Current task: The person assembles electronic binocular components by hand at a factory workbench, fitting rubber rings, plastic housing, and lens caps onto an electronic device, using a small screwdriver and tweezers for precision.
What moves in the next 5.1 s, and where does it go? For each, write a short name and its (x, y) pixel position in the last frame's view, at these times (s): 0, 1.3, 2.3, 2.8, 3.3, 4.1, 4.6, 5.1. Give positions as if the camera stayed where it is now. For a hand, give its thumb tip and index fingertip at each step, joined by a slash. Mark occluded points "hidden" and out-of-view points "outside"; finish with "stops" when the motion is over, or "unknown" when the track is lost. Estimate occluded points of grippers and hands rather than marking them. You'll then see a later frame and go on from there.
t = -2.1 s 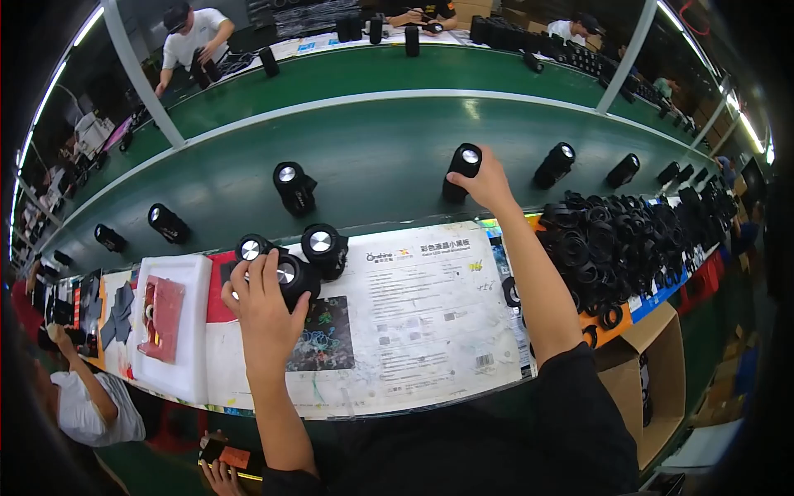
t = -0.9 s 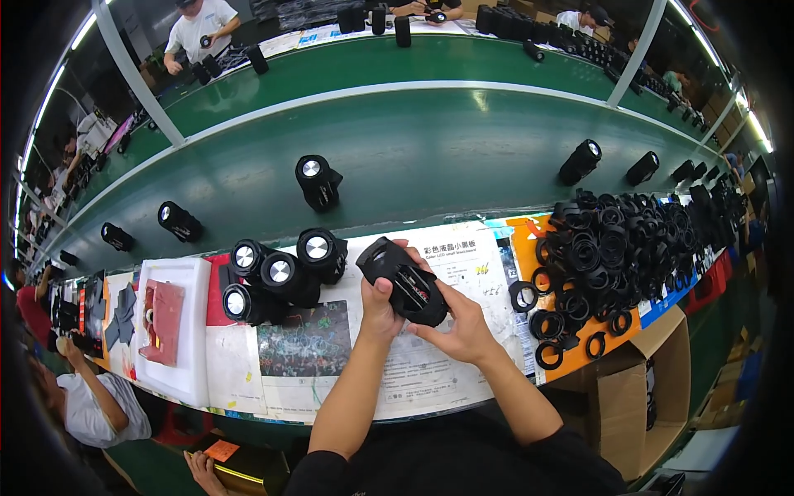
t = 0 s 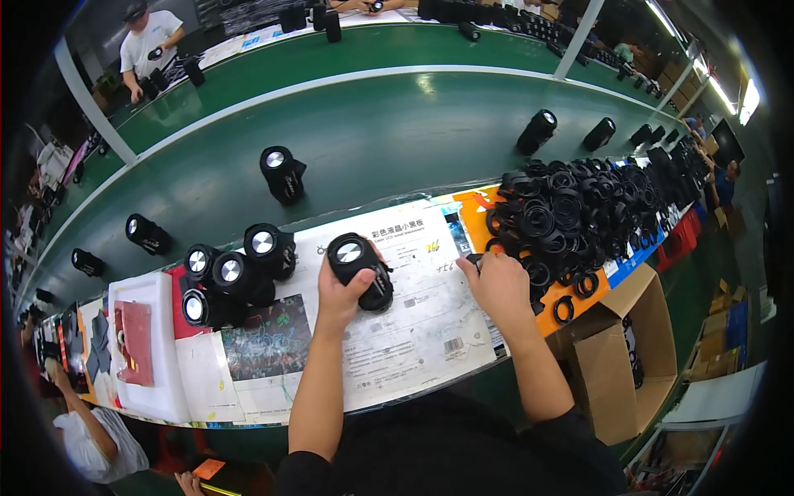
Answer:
black cylindrical speaker: (361, 270) (389, 289) (387, 321) (387, 325) (381, 308) (475, 193) (480, 184) (480, 184)
black cylindrical speaker: (283, 174) (283, 174) (283, 174) (283, 174) (283, 174) (383, 139) (367, 227) (333, 279)
black rubber ring: (474, 263) (378, 265) hidden hidden hidden hidden hidden hidden
left hand: (373, 271)/(362, 244) (403, 291)/(396, 247) (412, 303)/(406, 278) (414, 306)/(410, 283) (407, 305)/(401, 276) (391, 165)/(367, 124) (374, 236)/(362, 200) (333, 276)/(348, 223)
right hand: (462, 265)/(484, 273) (410, 283)/(385, 262) (321, 271)/(346, 274) (325, 280)/(343, 277) (333, 262)/(333, 264) (488, 200)/(463, 174) (380, 286)/(394, 233) (375, 320)/(382, 271)

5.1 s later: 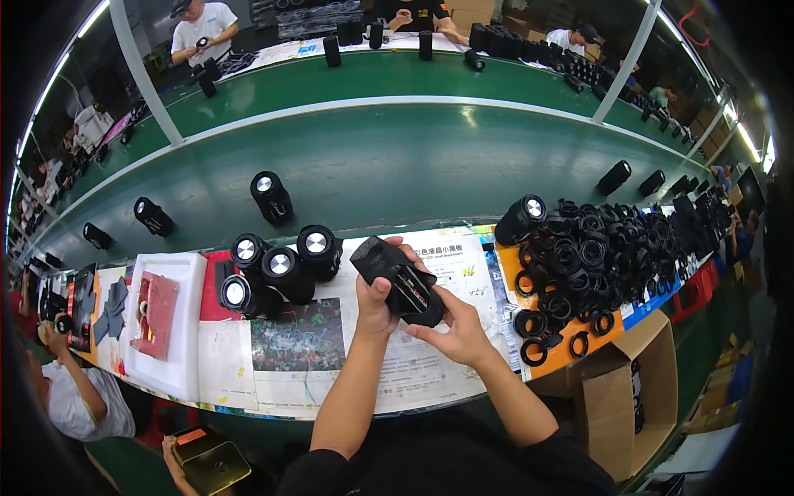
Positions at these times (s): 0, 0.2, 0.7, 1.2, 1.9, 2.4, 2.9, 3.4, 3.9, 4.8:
black cylindrical speaker: (397, 281) (404, 283) (424, 283) (421, 287) (413, 289) (417, 291) (426, 298) stops
black rubber ring: hidden hidden hidden hidden (523, 298) (457, 292) (428, 270) (428, 273) (427, 278) (431, 287)
left hand: (384, 282)/(399, 237) (399, 286)/(406, 247) (412, 279)/(417, 256) (425, 286)/(416, 264) (429, 289)/(418, 260) (428, 294)/(424, 263) (442, 304)/(437, 265) (441, 304)/(436, 262) (441, 307)/(435, 260) (449, 308)/(439, 276)
right hand: (409, 331)/(421, 286) (413, 333)/(423, 291) (416, 331)/(425, 296) (540, 313)/(548, 307) (524, 295)/(525, 286) (467, 307)/(462, 296) (447, 275)/(438, 268) (448, 288)/(442, 279) (453, 295)/(415, 283) (420, 226)/(408, 232)

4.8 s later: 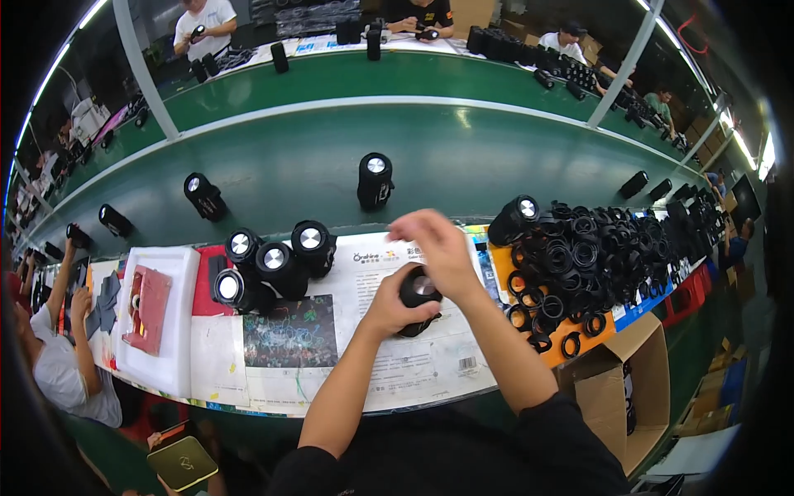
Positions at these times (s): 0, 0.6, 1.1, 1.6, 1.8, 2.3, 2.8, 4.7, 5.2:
black cylindrical speaker: (419, 300) (496, 237) (506, 241) stops
black cylindrical speaker: (375, 181) (388, 180) (402, 203) (396, 274) (389, 276) (392, 283) (403, 291) (411, 296) (415, 299)
black rubber ring: hidden hidden hidden hidden hidden hidden hidden (455, 271) (424, 275)
left hand: (440, 306)/(430, 274) (393, 198)/(368, 159) (422, 207)/(399, 175) (389, 272)/(390, 242) (393, 270)/(385, 241) (388, 284)/(396, 252) (400, 293)/(401, 264) (428, 305)/(424, 269) (438, 313)/(435, 271)
right hand: (412, 224)/(400, 230) (488, 257)/(483, 224) (508, 259)/(510, 220) (408, 317)/(417, 273) (401, 321)/(417, 273) (402, 331)/(410, 291) (452, 313)/(456, 297) (467, 291)/(462, 281) (444, 296)/(436, 286)

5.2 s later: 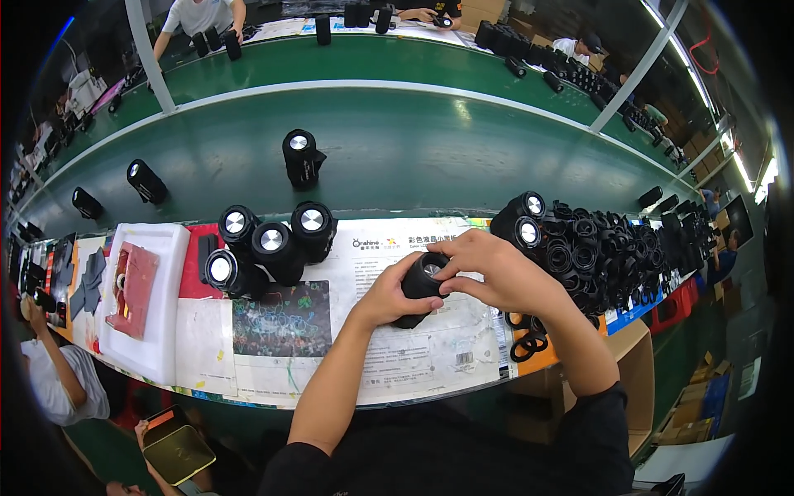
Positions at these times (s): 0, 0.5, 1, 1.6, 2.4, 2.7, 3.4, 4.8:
black cylindrical speaker: (421, 289) (422, 289) (422, 290) (424, 313) (461, 147) (466, 162) (532, 172) (532, 172)
black cylindrical speaker: (303, 159) (303, 159) (303, 159) (303, 159) (303, 159) (391, 142) (411, 266) (427, 293)
left hand: (442, 306)/(439, 262) (440, 304)/(440, 259) (438, 306)/(441, 258) (443, 318)/(447, 289) (372, 146)/(363, 101) (376, 169)/(379, 130) (406, 264)/(391, 232) (418, 302)/(412, 267)
right hand: (451, 288)/(443, 277) (454, 289)/(421, 275) (456, 293)/(417, 284) (374, 259)/(385, 262) (453, 155)/(453, 123) (463, 168)/(452, 140) (408, 308)/(424, 252) (520, 312)/(526, 305)

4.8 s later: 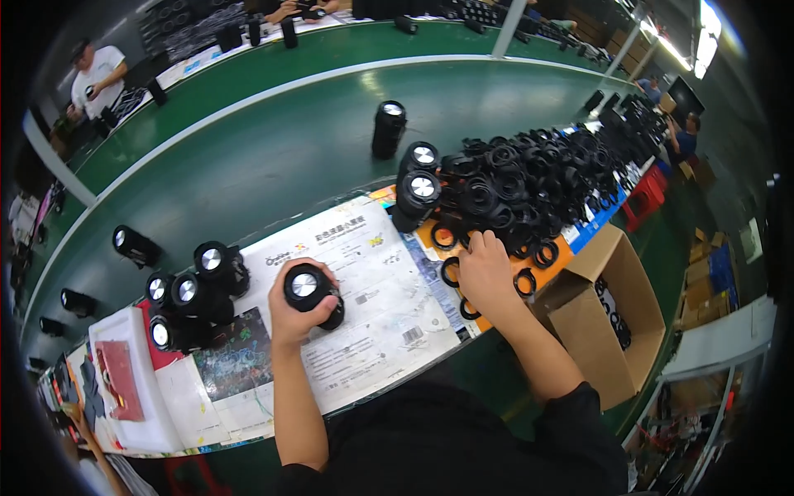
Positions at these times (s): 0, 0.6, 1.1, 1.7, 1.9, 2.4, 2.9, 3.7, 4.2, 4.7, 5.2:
black cylindrical speaker: (313, 295) (297, 288) (307, 291) (316, 293) (317, 292) (319, 294) (325, 297) (307, 302) (306, 179) (362, 137) (360, 126)
black cylindrical speaker: (136, 247) (136, 247) (136, 247) (136, 247) (136, 247) (136, 247) (136, 247) (136, 247) (136, 247) (212, 202) (262, 199)
black rubber ring: (453, 272) (366, 276) (347, 254) (303, 272) (304, 272) (303, 283) (302, 292) (298, 287) hidden hidden hidden
left hand: (337, 298)/(319, 267) (326, 282)/(313, 249) (340, 290)/(324, 251) (352, 296)/(334, 249) (352, 295)/(333, 246) (355, 300)/(339, 255) (365, 304)/(345, 258) (337, 297)/(318, 262) (304, 282)/(248, 223) (194, 209)/(212, 164) (255, 232)/(255, 166)
right hand: (462, 267)/(466, 258) (388, 299)/(380, 284) (371, 259)/(366, 252) (344, 278)/(333, 273) (345, 279)/(337, 273) (353, 287)/(305, 289) (344, 295)/(322, 290) (318, 228)/(318, 222) (339, 163)/(342, 133) (368, 142)/(350, 122) (320, 258)/(320, 165)

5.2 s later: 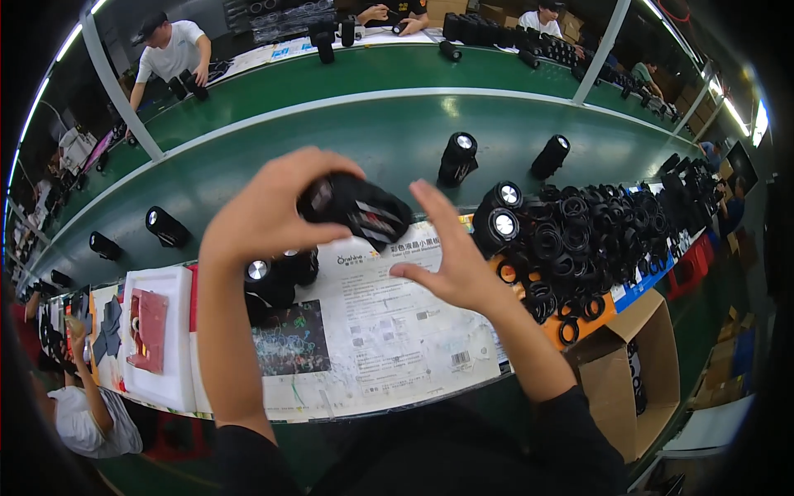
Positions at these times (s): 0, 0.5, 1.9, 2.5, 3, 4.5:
black cylindrical speaker: (458, 160) (459, 164) (466, 156) (484, 151) stops
black cylindrical speaker: (355, 208) (361, 298) (385, 284) (356, 287) (353, 304) (376, 308)
left hand: (343, 238)/(355, 175) (388, 328)/(380, 286) (416, 320)/(406, 267) (353, 288)/(366, 257) (350, 308)/(371, 272) (362, 302)/(370, 277)
right hand: (396, 274)/(415, 188) (456, 159)/(463, 148) (450, 140)/(464, 132) (392, 336)/(402, 284) (388, 351)/(396, 299) (514, 258)/(508, 248)

